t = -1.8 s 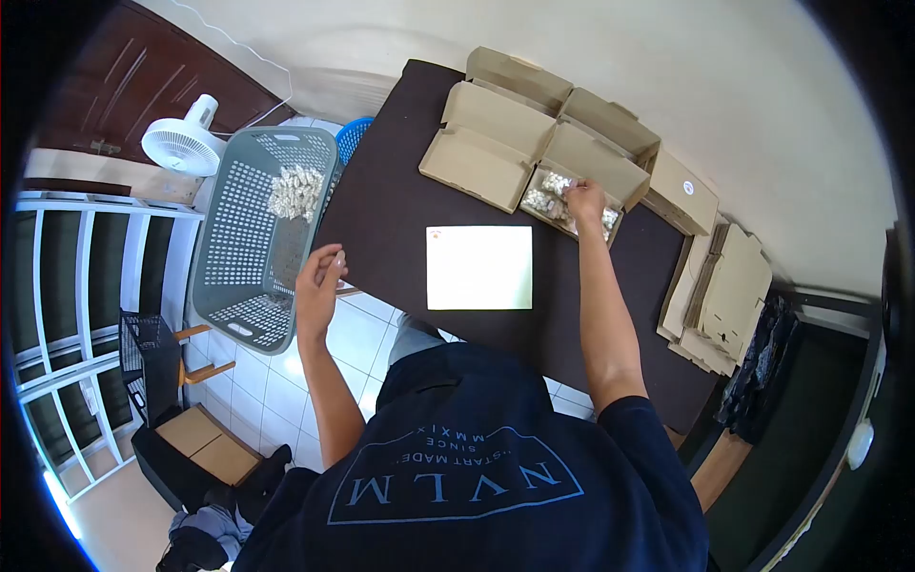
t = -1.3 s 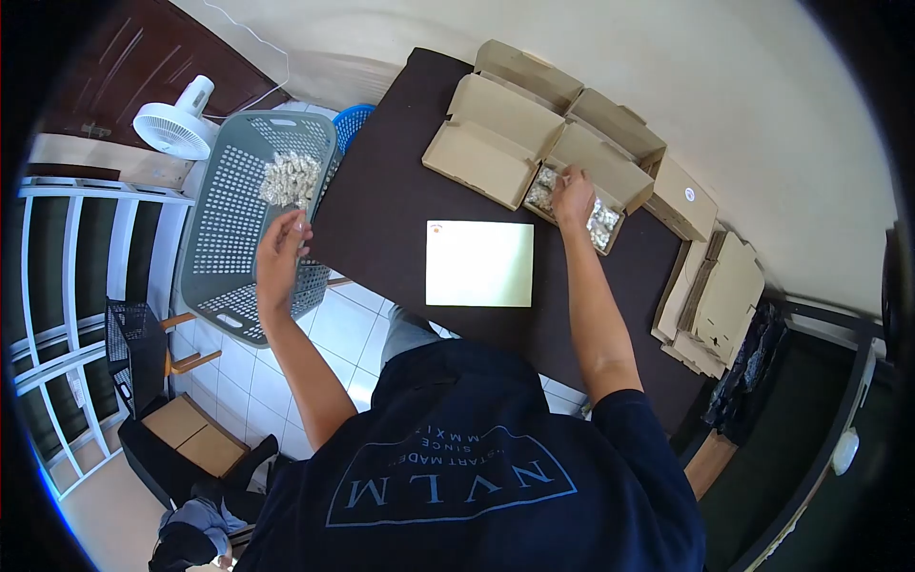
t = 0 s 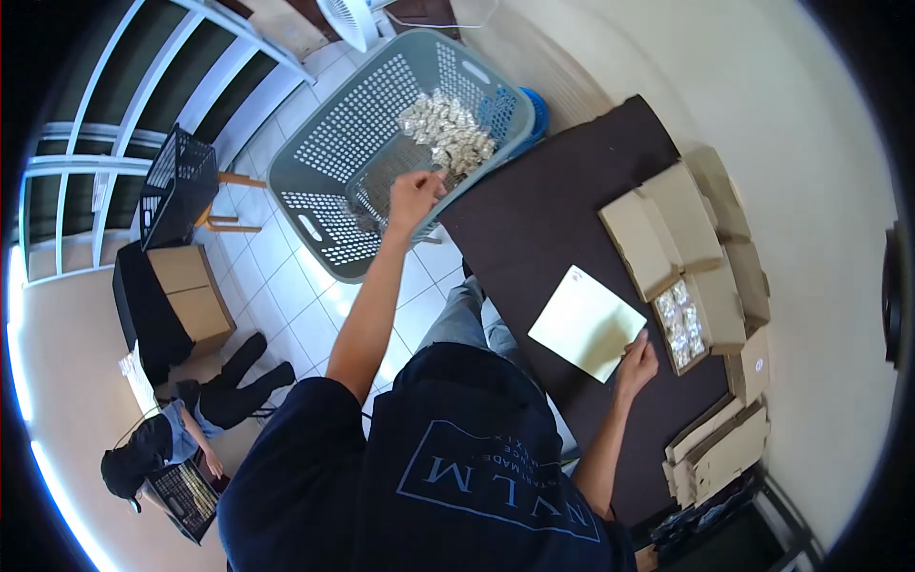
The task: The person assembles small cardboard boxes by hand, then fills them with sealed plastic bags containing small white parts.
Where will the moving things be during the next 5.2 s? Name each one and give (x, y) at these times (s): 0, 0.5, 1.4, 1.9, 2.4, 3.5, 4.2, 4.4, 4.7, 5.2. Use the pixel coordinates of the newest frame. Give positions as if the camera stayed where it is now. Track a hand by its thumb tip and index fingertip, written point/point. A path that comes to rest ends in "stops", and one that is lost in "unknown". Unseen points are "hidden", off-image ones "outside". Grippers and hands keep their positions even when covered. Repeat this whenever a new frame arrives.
small plastic bag of white parts: hidden hidden (456, 136) (591, 284) (618, 362) (610, 367) (580, 306) (595, 354) (597, 344) (654, 272)
left hand: (443, 169)/(441, 192) (449, 171)/(443, 174) (419, 139)/(432, 146) (565, 306)/(562, 307) (632, 354)/(638, 344) (625, 356)/(620, 359) (594, 292)/(591, 302) (607, 337)/(602, 341) (597, 321)/(593, 326) (469, 214)/(470, 212)
right hand: (644, 332)/(629, 348) (594, 326)/(584, 337) (524, 207)/(539, 178) (645, 296)/(620, 279) (631, 361)/(629, 350) (633, 377)/(631, 370) (625, 383)/(624, 391) (621, 364)/(621, 370) (618, 348)/(616, 347) (662, 262)/(661, 261)

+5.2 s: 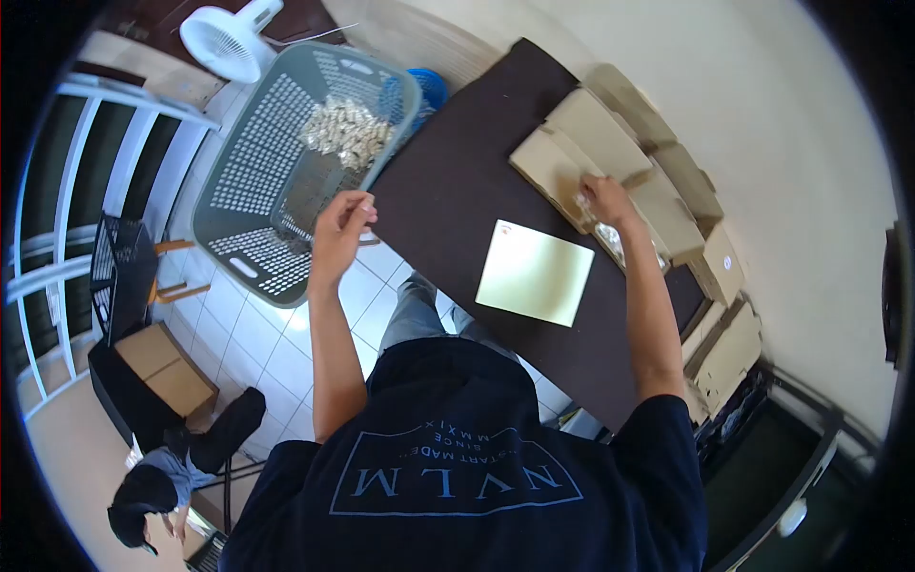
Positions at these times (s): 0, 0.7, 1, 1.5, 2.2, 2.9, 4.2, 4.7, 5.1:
small plastic bag of white parts: hidden hidden hidden (356, 159) (436, 162) (566, 255) (515, 276) (562, 241) (593, 194)
left hand: (369, 202)/(371, 200) (317, 201)/(321, 203) (346, 188)/(345, 187) (354, 163)/(352, 162) (429, 173)/(437, 165) (540, 236)/(540, 207) (514, 246)/(516, 258) (511, 238)/(510, 222) (324, 182)/(330, 176)
right hand: (589, 190)/(588, 189) (582, 195)/(583, 194) (590, 198)/(590, 196) (535, 208)/(539, 206) (455, 148)/(450, 150) (584, 267)/(584, 250) (542, 320)/(550, 315) (551, 251)/(562, 231) (598, 195)/(596, 183)

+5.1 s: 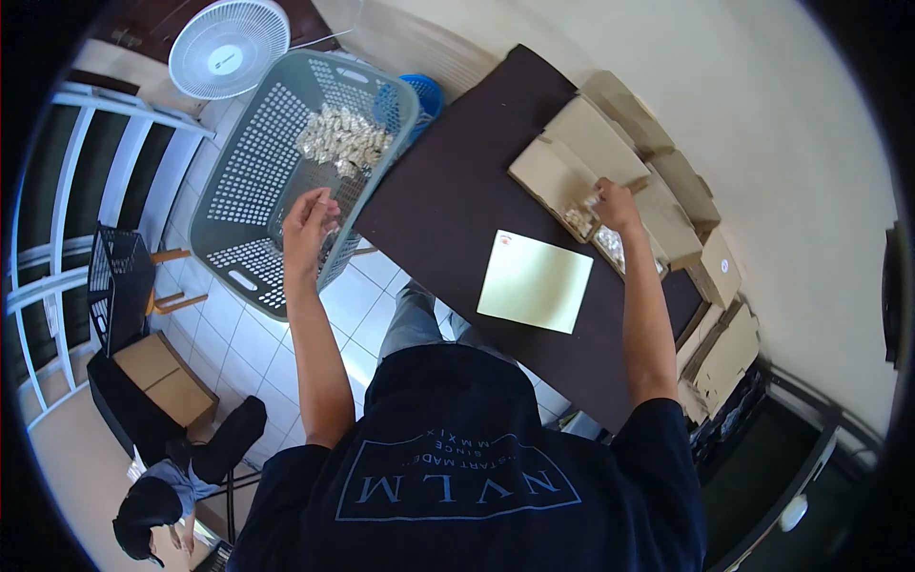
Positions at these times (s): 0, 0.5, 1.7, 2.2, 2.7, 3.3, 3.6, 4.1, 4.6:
small plastic bag of white parts: hidden hidden (352, 144) (462, 238) (526, 319) (441, 416) (371, 442) (305, 408) (345, 419)
left hand: (324, 197)/(330, 190) (326, 183)/(326, 185) (339, 154)/(354, 155) (442, 221)/(438, 193) (523, 293)/(526, 293) (449, 400)/(446, 400) (374, 434)/(368, 434) (295, 398)/(303, 404) (342, 408)/(349, 401)
right hand: (597, 203)/(595, 191) (597, 201)/(594, 191) (364, 147)/(380, 116) (491, 223)/(486, 215) (547, 329)/(542, 310) (458, 418)/(463, 415) (378, 439)/(387, 441) (362, 462)/(374, 465) (348, 419)/(354, 410)

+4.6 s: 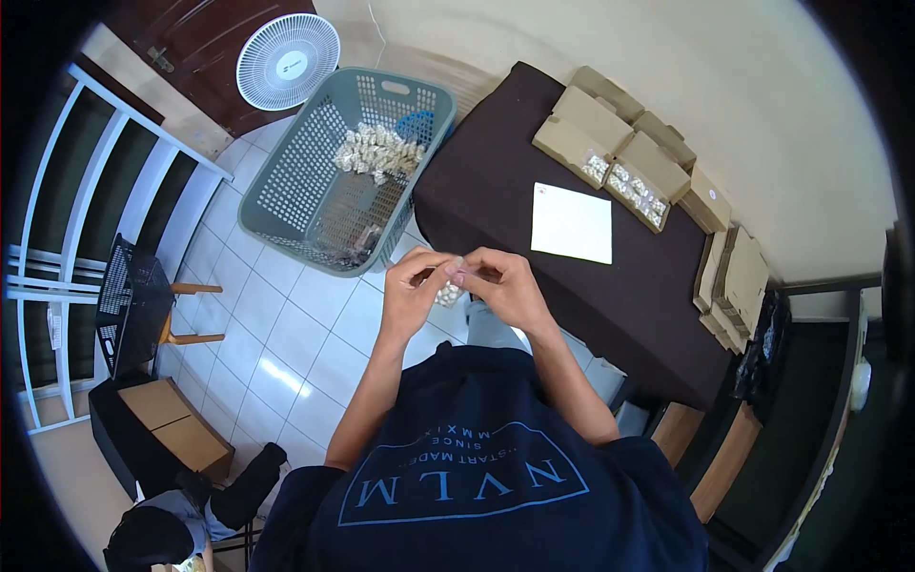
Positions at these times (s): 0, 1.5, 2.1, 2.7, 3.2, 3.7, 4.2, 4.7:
small plastic bag of white parts: (449, 287) (568, 155) stops
small plastic bag of white parts: hidden hidden (379, 181) (410, 93) (487, 117) (516, 156) (512, 182) (535, 181)
left hand: (451, 265)/(455, 262) (368, 169)/(367, 174) (386, 179)/(374, 185) (397, 97)/(394, 93) (485, 112)/(481, 105) (506, 146)/(510, 146) (508, 165)/(510, 171) (538, 173)/(537, 164)
right hand: (455, 280)/(460, 274) (578, 151)/(577, 150) (559, 182)/(563, 187) (440, 89)/(437, 91) (498, 109)/(495, 105) (532, 145)/(530, 144) (525, 168)/(525, 172) (537, 178)/(537, 164)

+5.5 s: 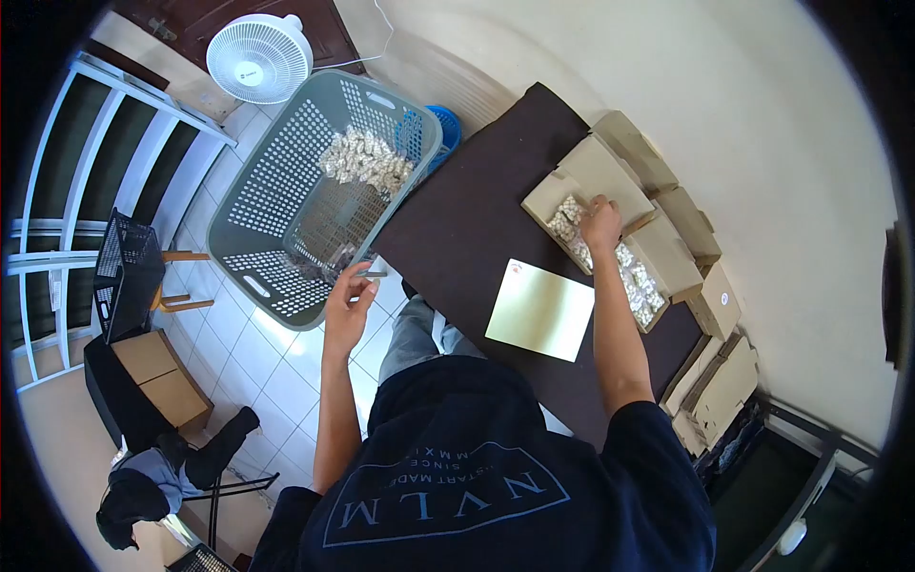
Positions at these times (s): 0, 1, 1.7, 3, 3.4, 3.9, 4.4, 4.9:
small plastic bag of white parts: hidden hidden (383, 204) (443, 282) (458, 303) (452, 326) (467, 334) (552, 205)
left hand: (375, 285)/(368, 264) (378, 199)/(378, 196) (380, 213)/(383, 213) (437, 272)/(437, 268) (439, 285)/(449, 288) (449, 303)/(451, 312) (478, 312)/(479, 297) (353, 267)/(356, 254)
right hand: (589, 213)/(593, 203) (545, 257)/(550, 248) (504, 279)/(513, 275) (449, 269)/(442, 263) (474, 282)/(464, 280) (463, 316)/(476, 326) (482, 326)/(482, 301) (563, 207)/(567, 200)

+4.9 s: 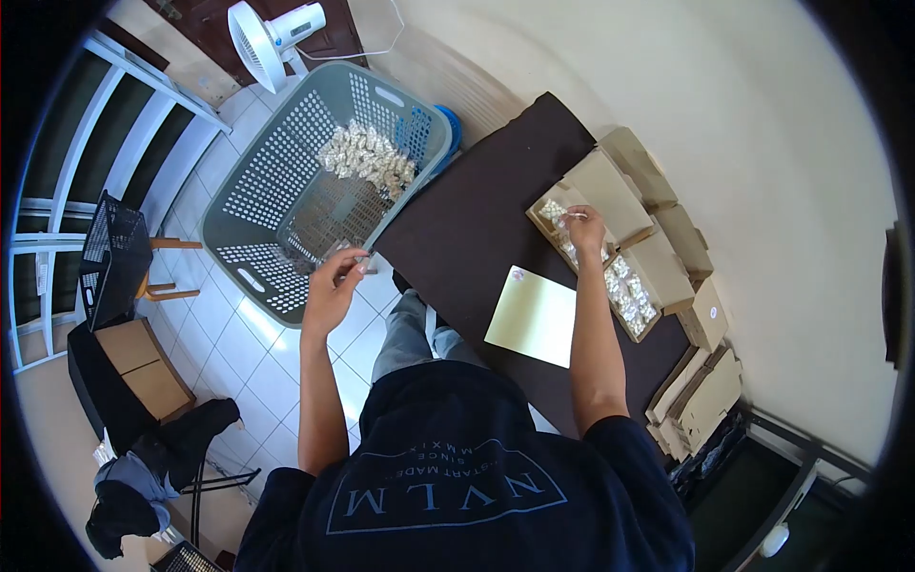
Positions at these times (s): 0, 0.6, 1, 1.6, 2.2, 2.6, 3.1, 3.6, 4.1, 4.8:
small plastic bag of white parts: hidden hidden hidden (341, 141) (371, 173) (421, 239) (458, 278) (469, 298) (467, 325) (521, 276)
left hand: (362, 267)/(365, 254) (328, 173)/(332, 175) (345, 171)/(346, 172) (346, 138)/(342, 141) (340, 195)/(359, 190) (397, 241)/(403, 231) (444, 276)/(450, 263) (459, 286)/(464, 278) (473, 302)/(468, 304) (488, 271)/(486, 251)
right hand: (567, 217)/(571, 211) (549, 212)/(553, 207) (554, 206)/(559, 207) (522, 252)/(520, 259) (395, 168)/(398, 157) (440, 227)/(435, 223) (472, 269)/(469, 261) (493, 287)/(486, 284) (483, 316)/(485, 314) (538, 274)/(540, 269)

